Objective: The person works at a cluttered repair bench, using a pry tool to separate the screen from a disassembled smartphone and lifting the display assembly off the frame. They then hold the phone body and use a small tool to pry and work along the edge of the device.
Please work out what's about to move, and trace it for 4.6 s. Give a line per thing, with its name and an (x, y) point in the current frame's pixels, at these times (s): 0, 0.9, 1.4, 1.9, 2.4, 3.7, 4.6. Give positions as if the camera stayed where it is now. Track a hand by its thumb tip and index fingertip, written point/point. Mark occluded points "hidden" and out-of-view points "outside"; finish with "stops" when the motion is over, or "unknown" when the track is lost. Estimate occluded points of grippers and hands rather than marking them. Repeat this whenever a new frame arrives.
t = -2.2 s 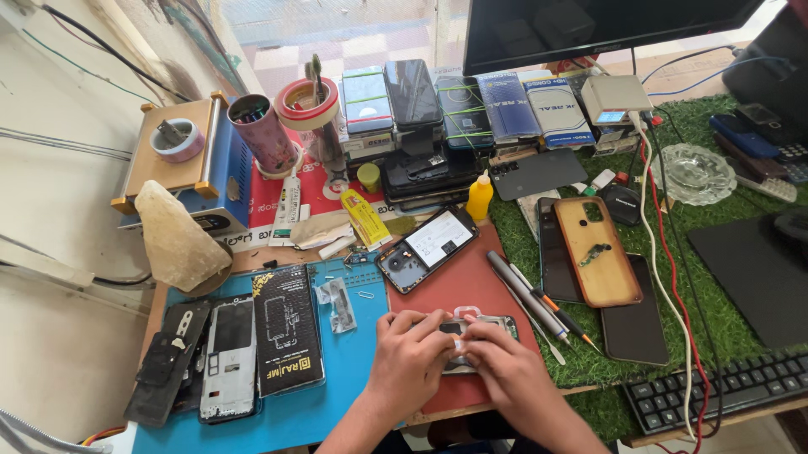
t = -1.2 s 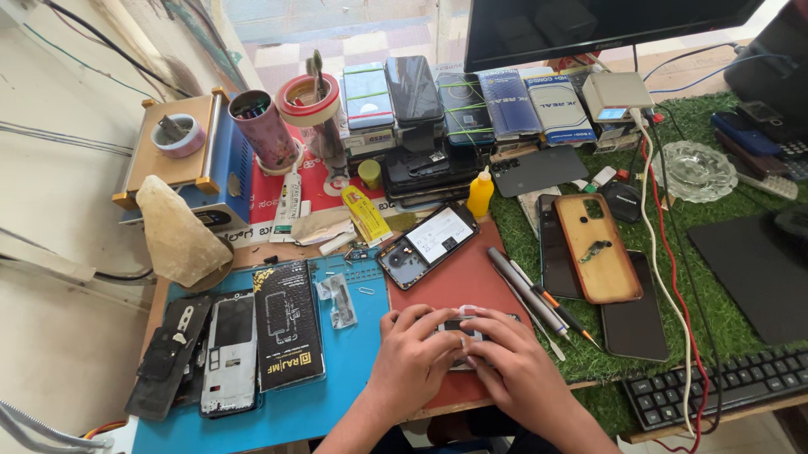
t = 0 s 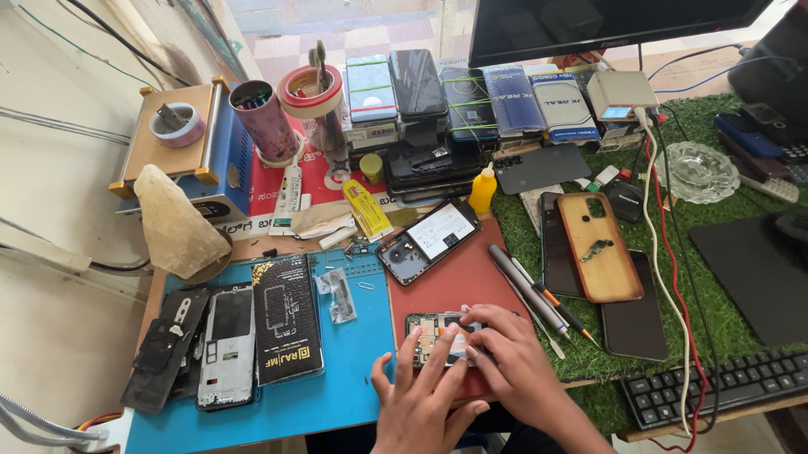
left hand: (486, 404)/(461, 359) (455, 373)/(455, 340) (454, 357)/(460, 347) (498, 400)/(489, 367) (512, 416)/(488, 366) (491, 360)/(486, 354) (491, 359)/(489, 352)
right hand: (473, 352)/(471, 344) (476, 347)/(476, 339) (506, 372)/(493, 348) (505, 361)/(500, 354) (506, 356)/(505, 351) (518, 395)/(509, 362) (513, 393)/(508, 358)

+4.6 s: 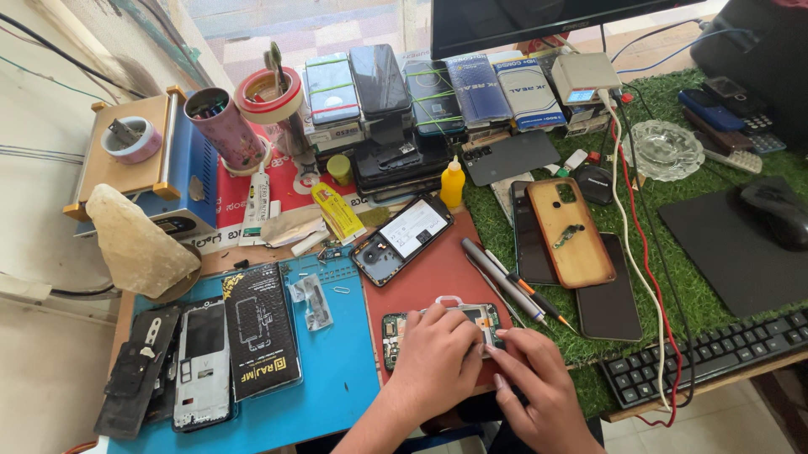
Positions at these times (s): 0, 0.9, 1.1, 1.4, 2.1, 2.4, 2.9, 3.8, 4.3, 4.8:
left hand: (478, 351)/(475, 344) (473, 351)/(472, 347) (475, 352)/(473, 346) (473, 356)/(473, 345) (474, 351)/(472, 347) (476, 351)/(473, 346) (460, 348)/(463, 341) (439, 370)/(435, 328) (444, 368)/(432, 342) (453, 377)/(433, 335)
right hand: (502, 382)/(494, 348) (498, 384)/(490, 355) (500, 383)/(490, 356) (501, 384)/(492, 357) (497, 381)/(493, 350) (492, 384)/(494, 352) (499, 374)/(499, 342) (484, 359)/(486, 349) (488, 351)/(490, 345) (471, 348)/(467, 329)

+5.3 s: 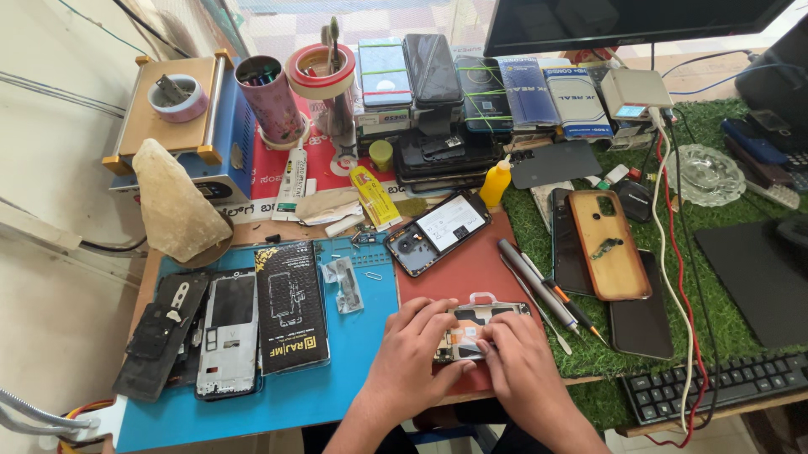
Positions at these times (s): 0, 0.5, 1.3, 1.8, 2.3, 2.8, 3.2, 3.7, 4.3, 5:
left hand: (469, 366)/(455, 326) (455, 351)/(446, 328) (460, 360)/(459, 324) (467, 378)/(464, 344) (464, 375)/(461, 349) (454, 353)/(464, 339) (441, 351)/(448, 341) (430, 370)/(446, 353) (459, 383)/(458, 361) (466, 382)/(455, 330)
right hand: (483, 346)/(485, 339) (482, 351)/(487, 339) (501, 346)/(498, 326) (508, 368)/(507, 353) (507, 367)/(508, 358) (504, 364)/(506, 355) (500, 364)/(503, 355) (498, 364)/(499, 353) (504, 364)/(512, 354) (476, 334)/(480, 325)

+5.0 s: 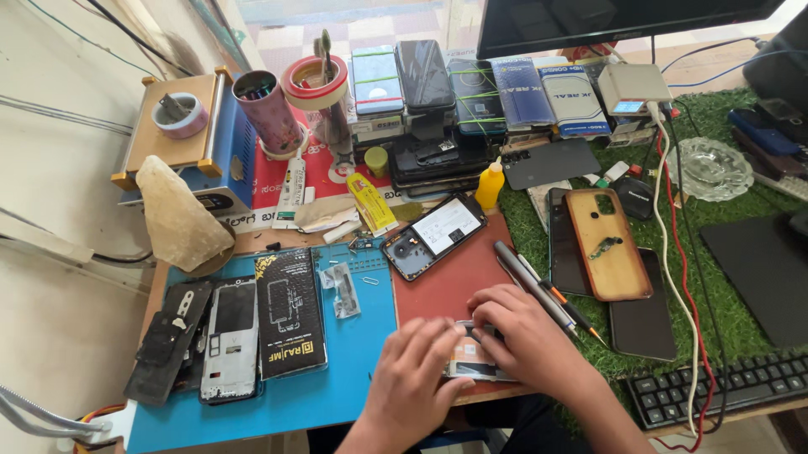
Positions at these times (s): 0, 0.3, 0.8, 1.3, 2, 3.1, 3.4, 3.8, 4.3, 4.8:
left hand: (471, 384)/(457, 333) (474, 379)/(453, 306) (478, 378)/(458, 306) (479, 373)/(451, 316) (475, 374)/(445, 313) (478, 352)/(472, 347) (500, 394)/(476, 326) (506, 390)/(477, 328) stops
right hand: (480, 336)/(484, 327) (478, 332)/(479, 320) (482, 336)/(476, 321) (486, 343)/(475, 325) (507, 370)/(501, 355) (513, 332)/(508, 313) (519, 338)/(514, 322) (521, 346)/(514, 329) (523, 361)/(516, 342) (527, 388)/(521, 368)

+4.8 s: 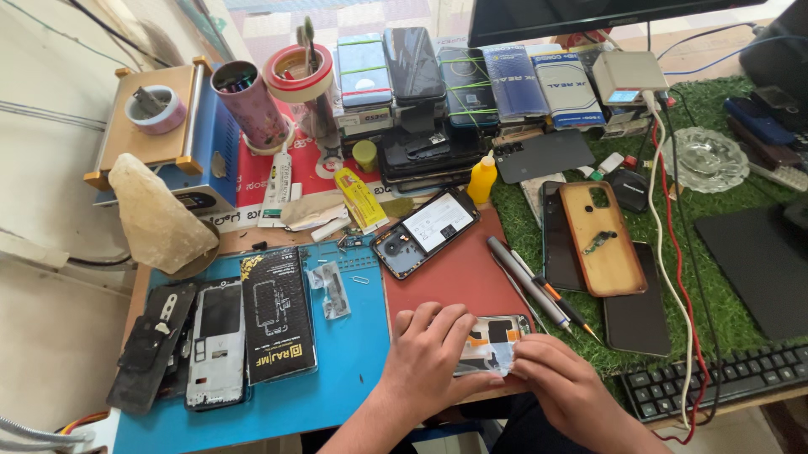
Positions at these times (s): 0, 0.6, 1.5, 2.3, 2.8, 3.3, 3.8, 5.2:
opened smartphone with exposed board and orange flex cable: (475, 344) (475, 344) (471, 335) (466, 329) (468, 331) (470, 326) (476, 328) (478, 327)
left hand: (498, 382)/(469, 319) (492, 384)/(467, 319) (476, 366)/(461, 319) (442, 355)/(439, 352) (451, 368)/(449, 353) (463, 373)/(457, 348) (467, 372)/(460, 347) (471, 369)/(462, 345)
right hand: (521, 382)/(516, 362) (528, 394)/(523, 377) (524, 394)/(521, 378) (498, 390)/(506, 382) (525, 372)/(533, 371) (454, 314)/(449, 298) (468, 323)/(449, 309) (452, 311)/(451, 299)

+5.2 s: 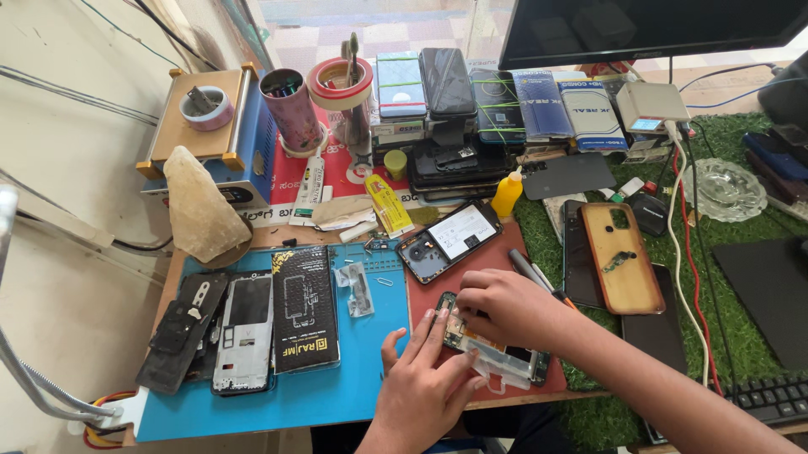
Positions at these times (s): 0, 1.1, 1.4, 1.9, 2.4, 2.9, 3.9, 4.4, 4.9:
right hand: (465, 322)/(464, 310) (476, 333)/(477, 321) (480, 335)/(470, 315) (481, 340)/(468, 317) (468, 333)/(470, 312) (469, 334)/(472, 317) (481, 333)/(473, 307) (494, 343)/(478, 332) (483, 350)/(473, 330)

